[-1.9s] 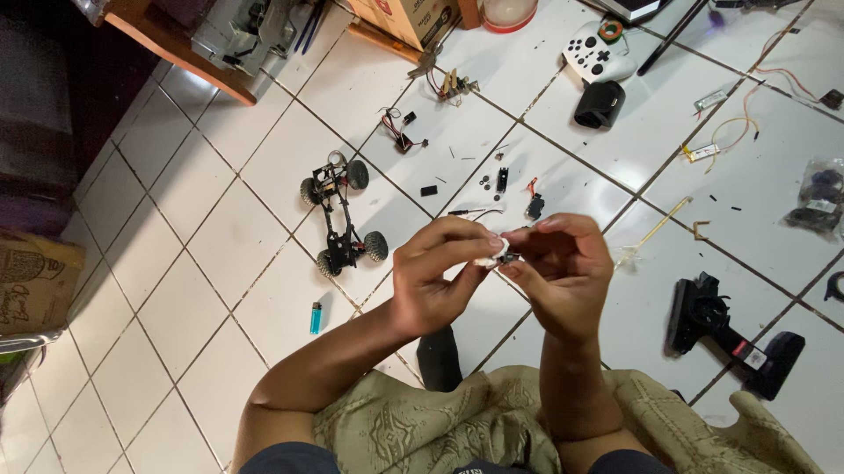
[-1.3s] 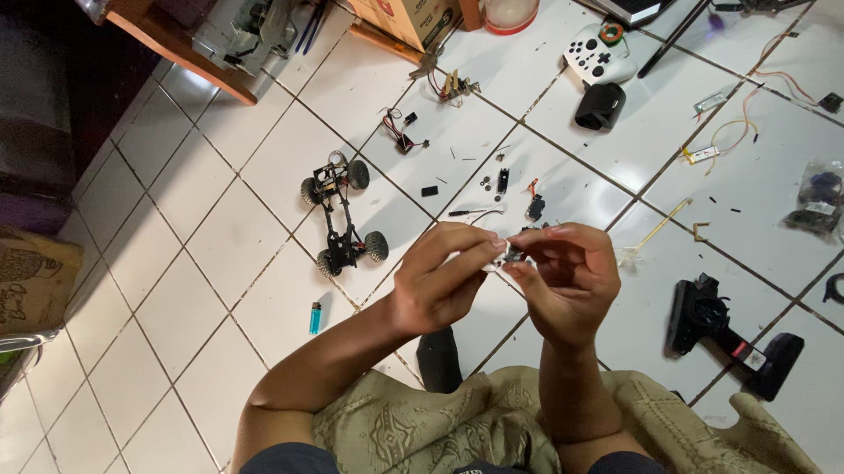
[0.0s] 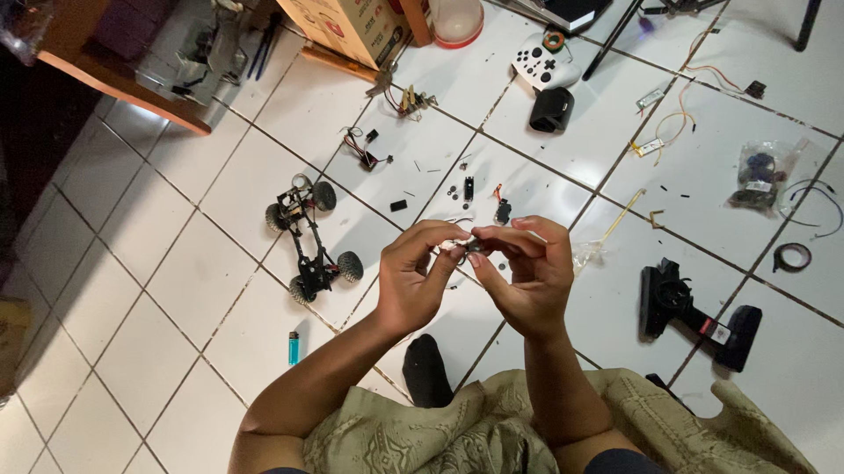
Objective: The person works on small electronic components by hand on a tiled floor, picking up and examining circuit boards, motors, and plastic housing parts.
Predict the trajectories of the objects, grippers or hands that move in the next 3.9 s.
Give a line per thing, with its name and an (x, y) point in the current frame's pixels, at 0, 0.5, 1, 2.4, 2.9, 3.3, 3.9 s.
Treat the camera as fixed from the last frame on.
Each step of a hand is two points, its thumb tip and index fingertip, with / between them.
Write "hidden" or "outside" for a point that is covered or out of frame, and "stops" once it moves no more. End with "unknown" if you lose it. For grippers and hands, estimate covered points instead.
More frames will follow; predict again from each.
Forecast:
black plastic servo housing: hidden (484, 230) (484, 230) (496, 227) (495, 230) (486, 228) (476, 271)
crumpled white tissue: (462, 244) hidden hidden (485, 308) (485, 308) (485, 308) (504, 287)
small dark metal gear: (473, 245) (452, 273) hidden (551, 277) (548, 277) (545, 275) (540, 273)
left hand: (457, 251)/(464, 238) (421, 255)/(428, 236) (477, 321)/(479, 309) (508, 253)/(506, 236) (506, 258)/(507, 241) (502, 260)/(498, 243) (492, 303)/(488, 293)
right hand: (475, 260)/(519, 225) (460, 281)/(475, 241) (545, 266)/(561, 252) (544, 285)/(558, 274) (540, 285)/(558, 274) (516, 299)/(535, 288) (508, 295)/(511, 285)

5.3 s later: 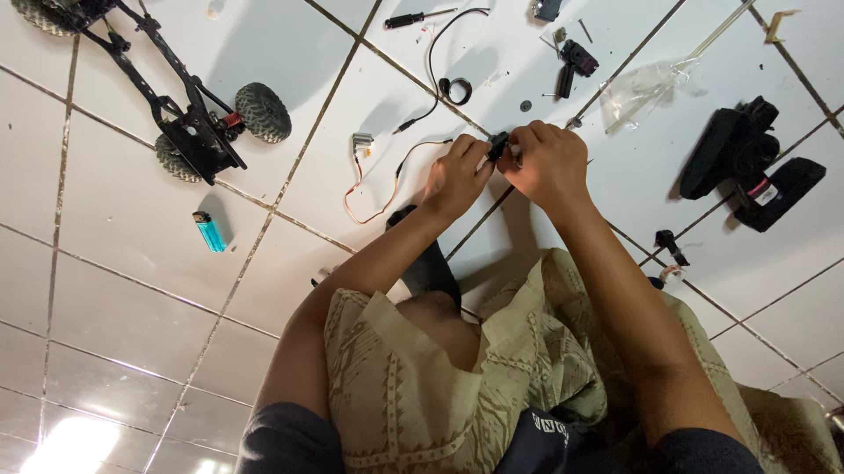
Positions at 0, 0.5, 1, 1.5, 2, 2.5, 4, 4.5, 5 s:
black plastic servo housing: (497, 146) (502, 144) (509, 152) (509, 155) (502, 165) (484, 166) (479, 157) (496, 153) (509, 138)
crumpled white tissue: (514, 153) (559, 143) (563, 139) (562, 137) (519, 157) hidden (496, 140) (513, 158) (518, 163)
left hand: (488, 161)/(488, 150) (500, 163)/(491, 144) (507, 168)/(498, 148) (508, 170)/(498, 147) (511, 180)/(502, 163) (488, 180)/(483, 161) (483, 168)/(478, 144) (492, 167)/(491, 141) (491, 167)/(503, 142)
right hand: (510, 146)/(516, 143) (543, 147)/(555, 136) (552, 142)/(559, 131) (552, 144)/(554, 129) (516, 163)/(519, 150) (521, 133)/(520, 123) (508, 163)/(496, 149) (514, 162)/(534, 148) (523, 160)/(537, 148)

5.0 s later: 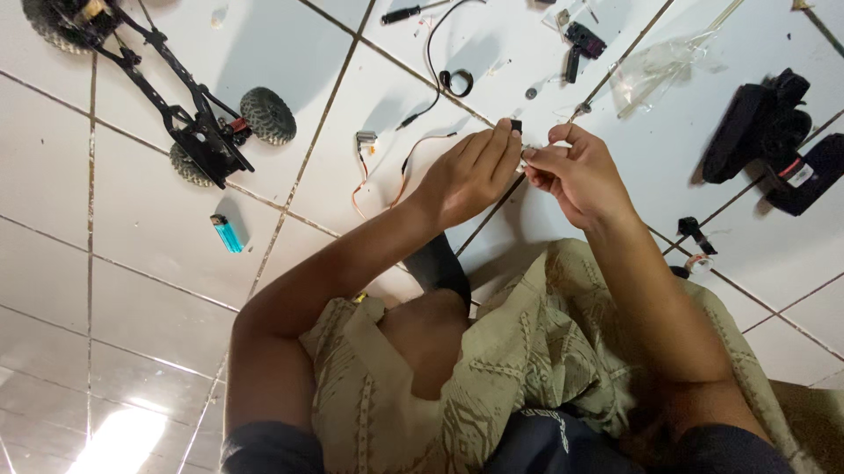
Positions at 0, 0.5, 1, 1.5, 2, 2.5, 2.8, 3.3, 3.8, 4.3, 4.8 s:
black plastic servo housing: (516, 128) (504, 143) (496, 163) (496, 168) (504, 177) (512, 179) (524, 176) (531, 180) (531, 157) (480, 172) (482, 275)
crumpled white tissue: (526, 154) (577, 114) (524, 165) (527, 163) (524, 166) (534, 157) (541, 152) (551, 149) (555, 138) (504, 164) (592, 204)
left hand: (497, 158)/(509, 132) (498, 157)/(507, 124) (483, 173)/(488, 144) (484, 173)/(498, 144) (492, 185)/(488, 158) (502, 182)/(503, 157) (510, 177)/(516, 154) (522, 174)/(526, 157) (528, 173)/(521, 143) (467, 169)/(460, 146) (450, 272)/(447, 255)
right hand: (532, 151)/(548, 137) (586, 125)/(593, 109) (531, 172)/(529, 146) (537, 168)/(535, 152) (532, 178)/(528, 157) (542, 170)/(546, 152) (551, 168)/(548, 145) (571, 156)/(565, 158) (565, 163)/(568, 163) (526, 200)/(562, 226) (625, 221)/(662, 211)

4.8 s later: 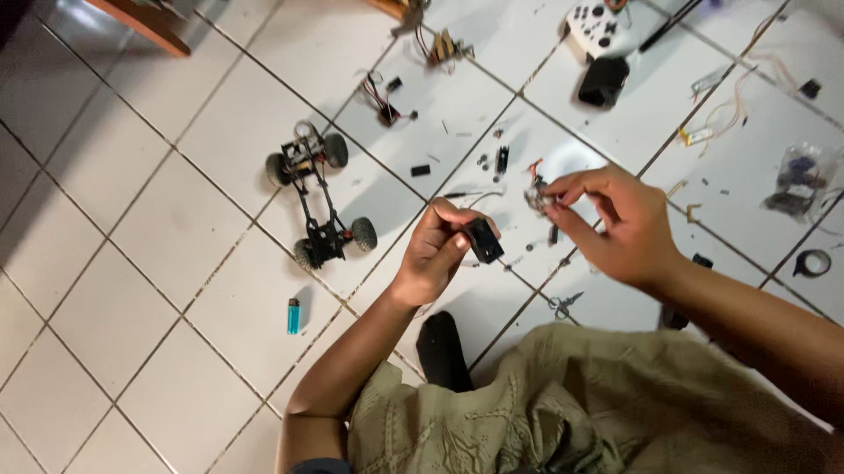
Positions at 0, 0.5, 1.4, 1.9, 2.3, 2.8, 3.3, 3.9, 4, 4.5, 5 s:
black plastic servo housing: (483, 241) (539, 238) (598, 253) (601, 226) (600, 217) (581, 231) (568, 234) (564, 201) (572, 211) (572, 225) (571, 247)
crumpled white tissue: (538, 198) (598, 239) (743, 243) (690, 246) (710, 246) (630, 250) (655, 239) (648, 243) (659, 240) (653, 215) (643, 205)
left hand: (465, 236)/(466, 223) (523, 237)/(523, 216) (582, 235)/(590, 222) (588, 215)/(587, 198) (584, 209)/(586, 193) (573, 220)/(575, 207) (549, 222)/(554, 209) (543, 195)/(544, 182) (553, 203)/(553, 190) (557, 218)/(555, 206) (551, 237)/(552, 221)
right hand: (555, 211)/(568, 199) (591, 246)/(605, 233) (669, 246)/(744, 232) (661, 253)/(688, 255) (674, 248)/(727, 235) (632, 281)/(660, 285) (643, 247)/(684, 259) (632, 245)/(679, 232) (648, 241)/(695, 232) (648, 236)/(671, 233) (635, 210)/(662, 191)

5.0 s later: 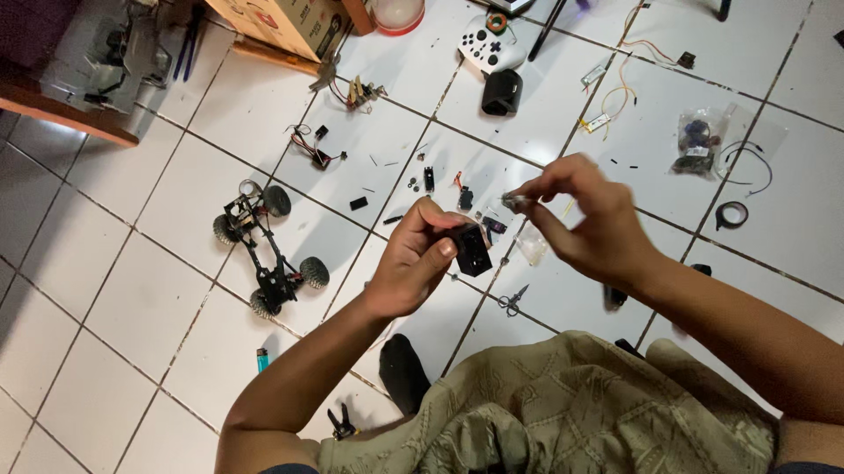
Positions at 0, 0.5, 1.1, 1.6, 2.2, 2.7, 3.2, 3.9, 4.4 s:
black plastic servo housing: (470, 249) (450, 223) (421, 223) (376, 264) (433, 293) (435, 296) (441, 296) (452, 305) (455, 307)
crumpled white tissue: (514, 201) (492, 233) (496, 265) (500, 276) (505, 289) stops
left hand: (447, 243)/(451, 230) (431, 222)/(428, 208) (401, 220)/(406, 207) (364, 274)/(364, 253) (430, 304)/(426, 289) (432, 310)/(428, 294) (435, 307)/(434, 293) (449, 316)/(448, 304) (452, 318)/(450, 305)
right hand: (523, 209)/(537, 188) (507, 250)/(518, 237) (500, 264)/(497, 262) (516, 302)/(506, 295) (511, 416)/(492, 405) (537, 423)/(534, 422) (522, 367)/(515, 354) (524, 380)/(524, 374) (523, 388)/(526, 380)

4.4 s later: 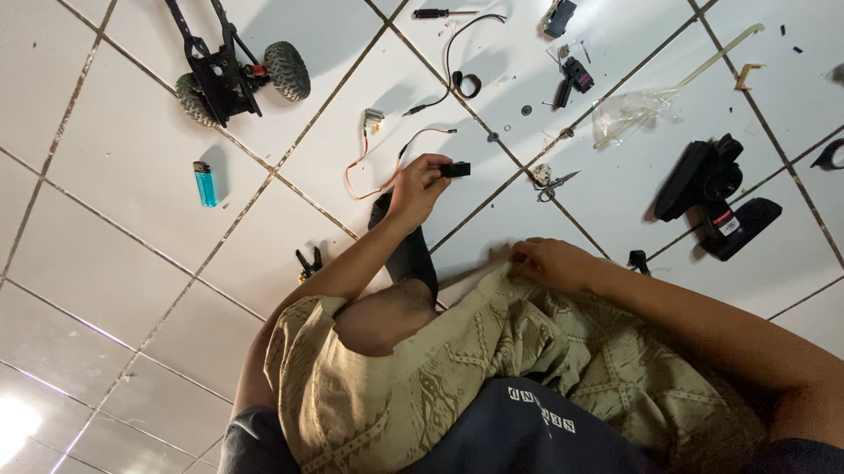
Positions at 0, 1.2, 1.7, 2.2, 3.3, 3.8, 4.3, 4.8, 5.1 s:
left hand: (448, 181)/(449, 164) (431, 223)/(435, 215) (436, 243)/(434, 231) (435, 242)/(433, 231) (433, 242)/(432, 230) (432, 243)/(431, 231) (434, 242)/(432, 230) (434, 242)/(433, 232) (426, 209)/(425, 205)
right hand: (515, 273)/(515, 262) (511, 336)/(490, 306) (489, 331)/(482, 319) (502, 319)/(497, 305) (511, 294)/(472, 268) (506, 291)/(473, 266) (505, 289)/(478, 265) (500, 285)/(480, 264) (497, 281)/(482, 265)

